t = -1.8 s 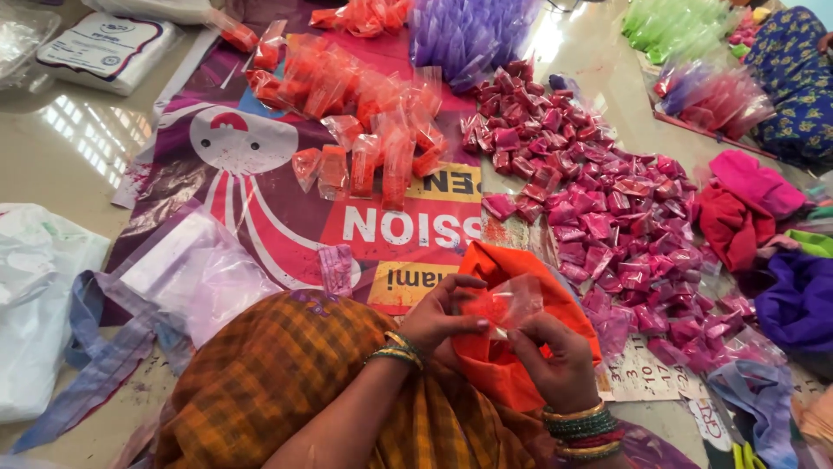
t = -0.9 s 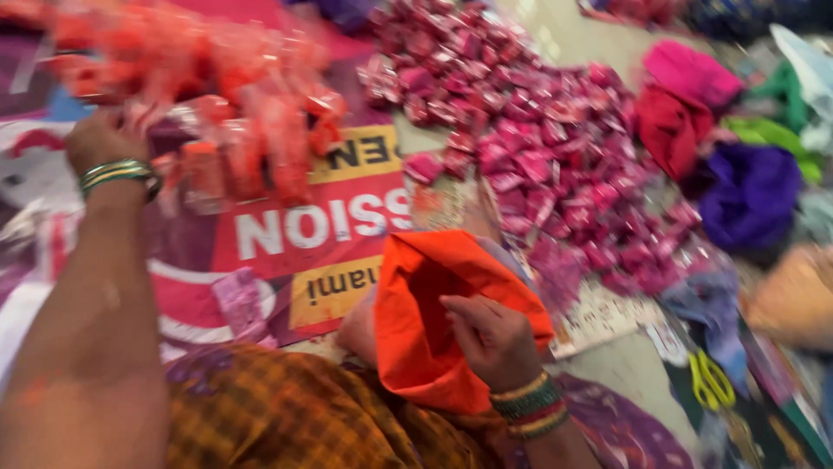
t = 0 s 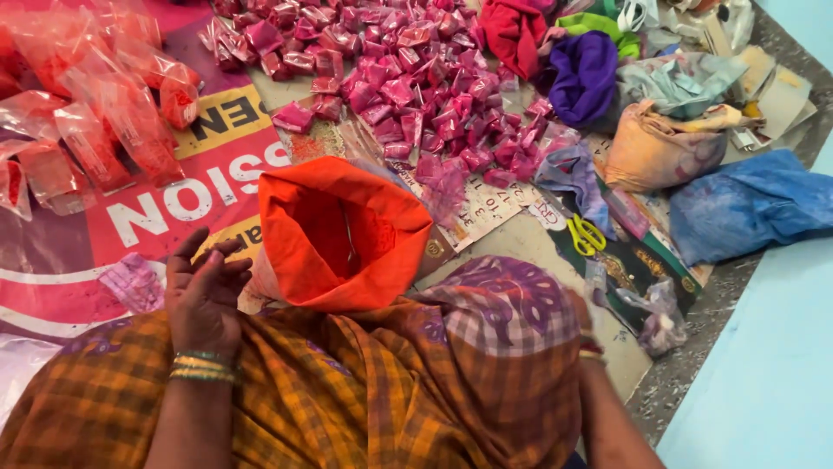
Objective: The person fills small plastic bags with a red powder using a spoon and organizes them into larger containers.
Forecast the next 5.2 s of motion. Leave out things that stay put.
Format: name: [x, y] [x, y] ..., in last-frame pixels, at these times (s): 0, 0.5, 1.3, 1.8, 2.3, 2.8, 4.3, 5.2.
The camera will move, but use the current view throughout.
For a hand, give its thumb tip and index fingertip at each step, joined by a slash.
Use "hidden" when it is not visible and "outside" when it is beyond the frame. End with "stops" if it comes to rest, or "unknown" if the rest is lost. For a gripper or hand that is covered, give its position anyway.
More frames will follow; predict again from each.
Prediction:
small clear plastic bag: hidden [588, 247] [332, 250] [355, 258] [348, 286] [372, 303] [327, 309] [305, 283]
metal spoon: [348, 234] [348, 234] [348, 234] [348, 234] [348, 234] [348, 234] [348, 234] [403, 241]
left hand: [217, 257]/[203, 232] [229, 249]/[237, 239] [320, 263]/[318, 263] [335, 274]/[337, 271] [297, 256]/[314, 253] [324, 292]/[332, 286] [318, 355]/[280, 264] [338, 313]/[309, 246]
right hand: [568, 266]/[574, 260] [591, 238]/[590, 246] [359, 235]/[339, 242] [362, 245]/[362, 247] [355, 262]/[346, 267] [364, 290]/[355, 295] [347, 344]/[301, 313] [387, 228]/[385, 226]

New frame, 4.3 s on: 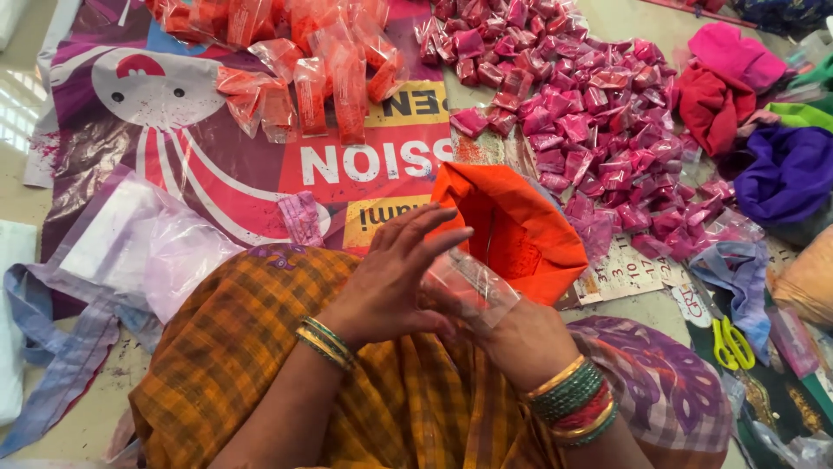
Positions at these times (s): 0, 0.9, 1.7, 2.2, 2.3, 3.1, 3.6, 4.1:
small clear plastic bag: [469, 289] [451, 260] [409, 232] [402, 233] [405, 232] [430, 237] [429, 236] [425, 231]
metal spoon: [489, 241] [536, 260] [504, 239] [494, 238] [493, 238] [512, 230] [515, 235] [521, 224]
left hand: [450, 326]/[466, 231] [470, 299]/[466, 230] [433, 249]/[394, 190] [428, 246]/[390, 191] [430, 243]/[393, 189] [437, 250]/[419, 192] [436, 253]/[421, 192] [434, 247]/[412, 188]
right hand: [464, 330]/[435, 285] [540, 241]/[534, 239] [492, 231]/[492, 238] [491, 232]/[493, 224] [490, 232]/[492, 225] [529, 236]/[523, 232] [541, 236]/[527, 231] [532, 230]/[529, 217]

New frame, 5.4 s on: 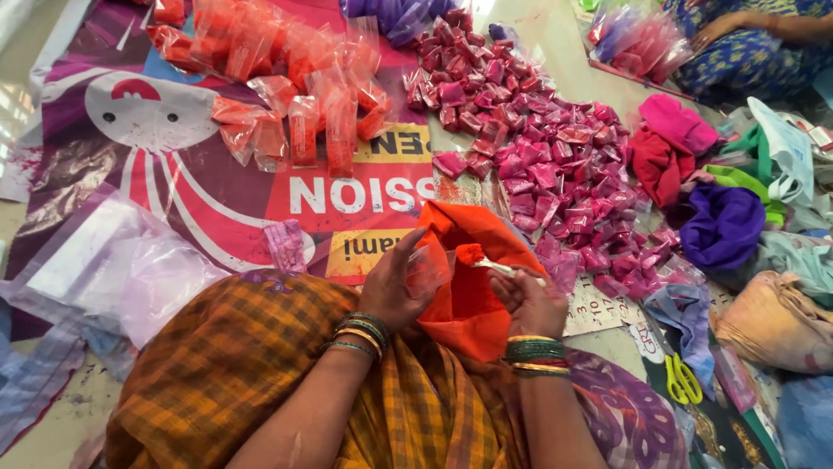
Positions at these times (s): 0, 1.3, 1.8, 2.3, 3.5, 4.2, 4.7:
small clear plastic bag: [427, 271] [368, 238] [396, 258] [430, 272] [412, 261] [426, 262] [422, 263]
metal spoon: [498, 267] [487, 290] [494, 281] [521, 264] [471, 275] [501, 258] [507, 250]
left hand: [436, 284]/[419, 227] [395, 243]/[361, 206] [428, 268]/[386, 209] [449, 297]/[418, 227] [437, 283]/[395, 219] [444, 287]/[415, 219] [438, 286]/[405, 220]
right hand: [522, 272]/[519, 270] [481, 289]/[479, 287] [513, 281]/[511, 280] [552, 268]/[545, 260] [486, 276]/[480, 270] [542, 263]/[530, 256] [529, 267]/[527, 253]

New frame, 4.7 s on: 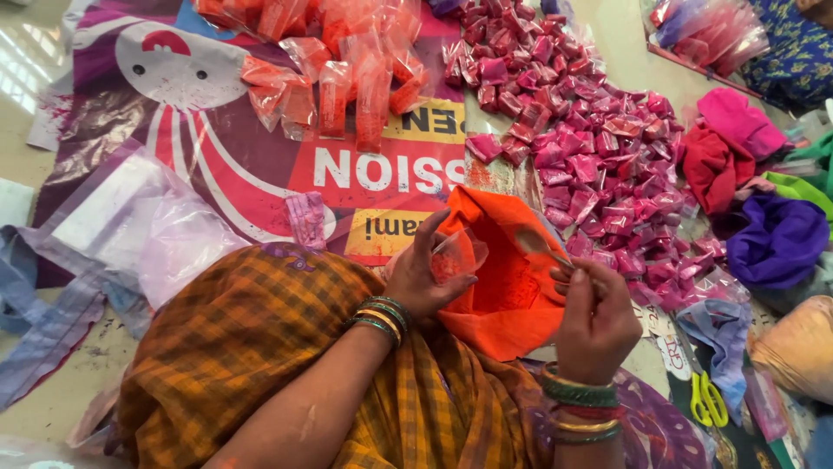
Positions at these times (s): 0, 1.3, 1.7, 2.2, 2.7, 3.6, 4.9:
small clear plastic bag: [456, 257] [511, 262] [507, 259] [464, 231] [461, 228] [459, 239] [443, 245]
metal spoon: [549, 253] [500, 306] [505, 302] [509, 299] [512, 296] [506, 287] [505, 261]
left hand: [469, 281]/[443, 210] [452, 260]/[451, 255] [451, 258]/[449, 254] [430, 234]/[437, 219] [418, 224]/[429, 220] [437, 237]/[440, 227] [419, 226]/[436, 225]
right hand: [571, 273]/[570, 258] [538, 286]/[538, 271] [519, 281]/[514, 260] [528, 271]/[534, 269] [512, 291]/[516, 288] [511, 287]/[504, 280] [522, 280]/[507, 252]

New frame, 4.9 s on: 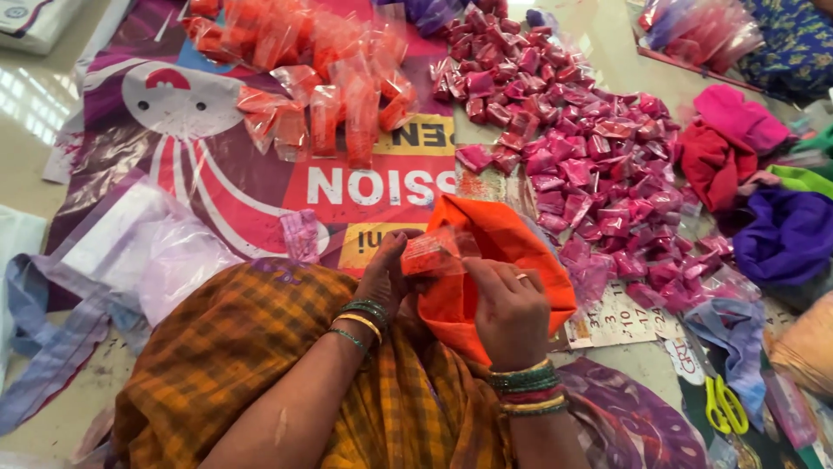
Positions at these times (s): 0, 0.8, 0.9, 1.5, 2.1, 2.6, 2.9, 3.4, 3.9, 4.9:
small clear plastic bag: [432, 254] [461, 254] [474, 268] [490, 131] [405, 97] stops
small clear plastic bag: hidden hidden hidden hidden hidden hidden hidden [708, 321] [468, 267] [468, 280]
metal spoon: [479, 264] [501, 279] [503, 281] [515, 289] stops
left hand: [399, 237]/[418, 235] [435, 269]/[439, 247] [443, 279]/[448, 254] [379, 235]/[389, 243] [389, 237]/[395, 242] [376, 221]/[388, 231] [379, 219]/[389, 231] [430, 249]/[430, 247] [445, 255]/[455, 258] [476, 301]/[476, 284]
right hand: [496, 282]/[478, 256] [481, 306]/[522, 242] [476, 306]/[492, 271] [483, 108]/[494, 114] [558, 226]/[561, 218] outside outside [723, 348]/[725, 343] [508, 284]/[501, 283] [476, 283]/[490, 297]

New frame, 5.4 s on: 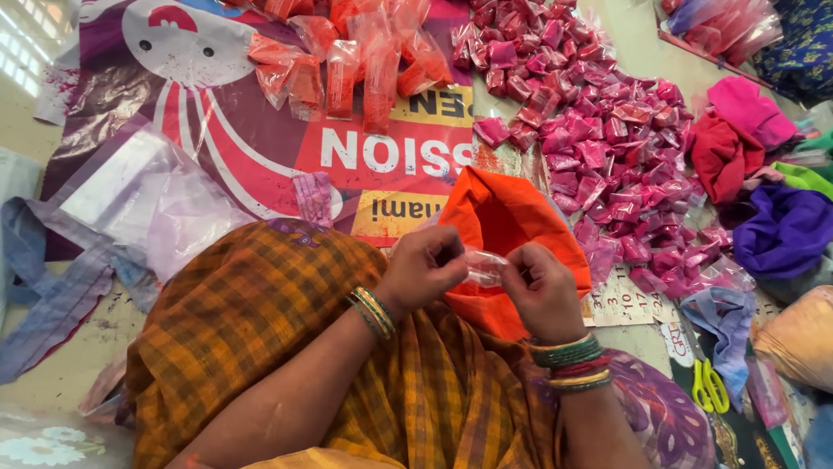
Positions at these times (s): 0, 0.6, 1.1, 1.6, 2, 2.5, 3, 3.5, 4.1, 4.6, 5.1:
small clear plastic bag: [483, 268] [463, 275] [469, 273] [469, 245] [462, 238] [463, 239] [462, 237] [466, 247] [469, 247] [463, 240] [464, 241]
metal spoon: [529, 282] [529, 282] [525, 278] [522, 275] [512, 285] [521, 296] [531, 283] [538, 261] [508, 262] [527, 292] [527, 272]
left hand: [464, 261]/[456, 260] [458, 251]/[453, 228] [479, 311]/[499, 229] [473, 289]/[482, 216] [469, 276]/[469, 207] [469, 274]/[466, 205] [468, 273]/[467, 204] [464, 271]/[470, 204] [459, 271]/[465, 205] [460, 266]/[454, 202] [459, 268]/[454, 201]
right hand: [505, 267]/[511, 267] [491, 309]/[477, 288] [483, 293]/[475, 282] [539, 273]/[538, 266] [544, 280]/[548, 270] [538, 287]/[536, 287] [550, 283]/[548, 276] [577, 275]/[571, 268] [534, 289]/[523, 270] [537, 289]/[538, 288] [546, 277]/[548, 273]

